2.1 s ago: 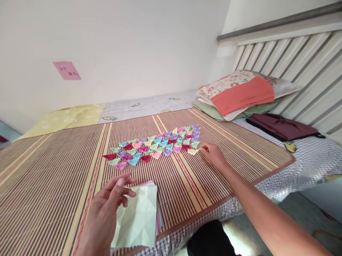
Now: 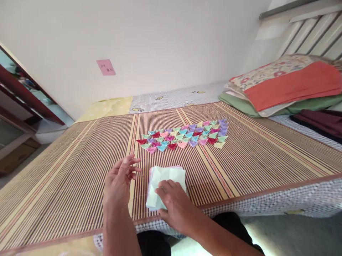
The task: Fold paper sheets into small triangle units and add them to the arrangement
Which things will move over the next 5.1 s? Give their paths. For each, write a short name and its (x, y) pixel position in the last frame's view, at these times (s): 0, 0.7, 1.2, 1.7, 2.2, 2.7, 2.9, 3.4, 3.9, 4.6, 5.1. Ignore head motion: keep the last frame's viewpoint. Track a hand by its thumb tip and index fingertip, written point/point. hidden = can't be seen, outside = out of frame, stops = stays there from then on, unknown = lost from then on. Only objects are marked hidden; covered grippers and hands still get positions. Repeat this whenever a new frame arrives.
pale green paper sheet: (166, 184) (165, 186) (165, 186) (167, 180) (179, 160) (162, 157) (164, 156) (165, 154) (163, 146) (159, 155) (160, 158)
left hand: (131, 157)/(134, 155) (131, 158)/(134, 156) (135, 157)/(137, 156) (137, 156)/(140, 155) (140, 154)/(145, 154) (152, 157)/(153, 155) (151, 156)/(151, 161) (149, 157)/(150, 161) (148, 155)/(138, 154) (165, 155)/(159, 156) (158, 157)/(154, 150)
right hand: (160, 208)/(156, 198) (171, 210)/(161, 202) (167, 209)/(165, 205) (177, 193)/(177, 201) (190, 158)/(190, 165) (176, 148)/(178, 154) (179, 147)/(183, 154) (183, 148)/(183, 154) (182, 145)/(186, 149) (176, 150)/(183, 156) (179, 148)/(185, 155)

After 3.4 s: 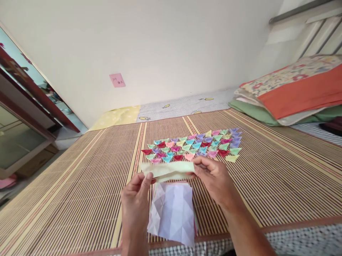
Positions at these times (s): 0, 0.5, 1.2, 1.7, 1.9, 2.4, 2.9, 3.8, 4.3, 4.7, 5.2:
pale green paper sheet: (168, 171) (166, 162) (162, 172) (163, 175) (162, 176) (161, 178) (162, 178) (168, 172) (162, 176) (158, 177) (161, 176)
left hand: (152, 173)/(153, 177) (151, 171)/(140, 169) (169, 172)/(162, 172) (162, 173)/(157, 164) (161, 173)/(155, 165) (170, 173)/(159, 164) (167, 172)/(157, 164) (156, 169)/(151, 159) (165, 171)/(154, 162) (156, 171)/(150, 163) (168, 172)/(154, 160)
right hand: (189, 164)/(189, 171) (188, 161)/(192, 165) (182, 167)/(189, 174) (185, 165)/(191, 173) (185, 165)/(189, 170) (179, 169)/(180, 157) (173, 170)/(177, 181) (179, 163)/(175, 165) (179, 168)/(187, 180) (193, 169)/(182, 158) (179, 181)/(172, 184)

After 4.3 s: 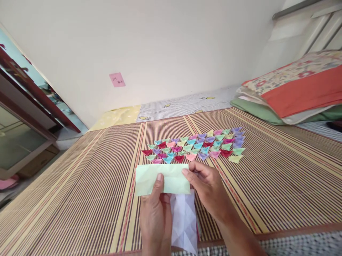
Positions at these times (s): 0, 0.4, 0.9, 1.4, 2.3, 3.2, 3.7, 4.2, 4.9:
pale green paper sheet: (162, 178) (158, 179) (161, 178) (161, 179) (164, 179) (159, 179) (158, 178) (157, 176) (174, 175)
left hand: (165, 173)/(154, 164) (157, 173)/(150, 164) (168, 174)/(155, 161) (168, 175)/(161, 168) (175, 176)/(173, 181) (167, 172)/(159, 167) (163, 175)/(155, 165) (164, 174)/(158, 173) (189, 181)/(181, 177)
right hand: (180, 170)/(189, 183) (195, 171)/(183, 160) (181, 184)/(173, 187) (176, 188)/(168, 192) (181, 172)/(186, 183) (180, 171)/(184, 177) (178, 173)/(182, 178) (181, 172)/(188, 184) (185, 169)/(186, 178)

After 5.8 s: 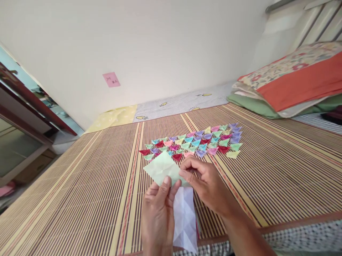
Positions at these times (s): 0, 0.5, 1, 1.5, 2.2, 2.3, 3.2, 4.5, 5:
pale green paper sheet: (165, 170) (180, 174) (182, 176) (184, 180) (169, 178) (167, 177) (166, 173) (170, 173) (167, 173)
left hand: (176, 177)/(166, 172) (184, 177)/(183, 175) (187, 180)/(185, 176) (159, 173)/(164, 169) (168, 176)/(160, 169) (165, 173)/(159, 168) (166, 175)/(165, 166) (178, 178)/(171, 166) (174, 175)/(167, 169)
right hand: (181, 170)/(183, 179) (188, 161)/(190, 176) (186, 167)/(188, 177) (188, 173)/(189, 182) (217, 148)/(204, 132) (200, 163)/(189, 153) (179, 172)/(182, 181) (182, 168)/(190, 182) (183, 165)/(184, 167)

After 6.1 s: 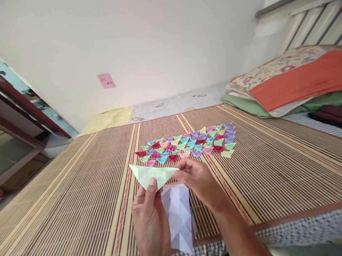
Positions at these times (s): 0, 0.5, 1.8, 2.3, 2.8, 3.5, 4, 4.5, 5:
pale green paper sheet: (153, 176) (166, 178) (157, 179) (154, 180) (167, 183) (174, 176) (166, 179) (173, 183) (174, 179)
left hand: (158, 177)/(151, 170) (174, 183)/(170, 174) (164, 178)/(159, 175) (161, 178)/(156, 175) (173, 182)/(171, 181) (173, 181)/(170, 175) (163, 180)/(159, 173) (168, 183)/(166, 169) (164, 178)/(169, 178)
right hand: (176, 164)/(180, 172) (167, 179)/(171, 178) (169, 169)/(174, 180) (161, 195)/(169, 199) (168, 181)/(173, 181) (172, 171)/(174, 179) (183, 170)/(174, 172) (177, 182)/(172, 187) (174, 169)/(176, 177)

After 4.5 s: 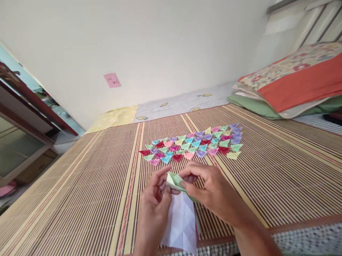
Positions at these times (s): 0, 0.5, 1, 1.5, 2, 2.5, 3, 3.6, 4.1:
pale green paper sheet: (177, 183) (179, 179) (174, 187) (174, 189) (168, 180) (172, 190) stops
left hand: (173, 183)/(171, 168) (169, 177)/(173, 178) (158, 173)/(169, 172) (171, 177)/(171, 176) (178, 179)/(173, 179) (165, 177)/(166, 183) (165, 177)/(166, 180) (164, 178)/(166, 185) (165, 178)/(166, 183)
right hand: (181, 182)/(177, 187) (179, 169)/(181, 177) (177, 175)/(165, 179) (179, 170)/(168, 170) (175, 170)/(181, 181) (170, 178)/(180, 193) (171, 173)/(180, 186) (177, 174)/(173, 177) (177, 174)/(171, 175)

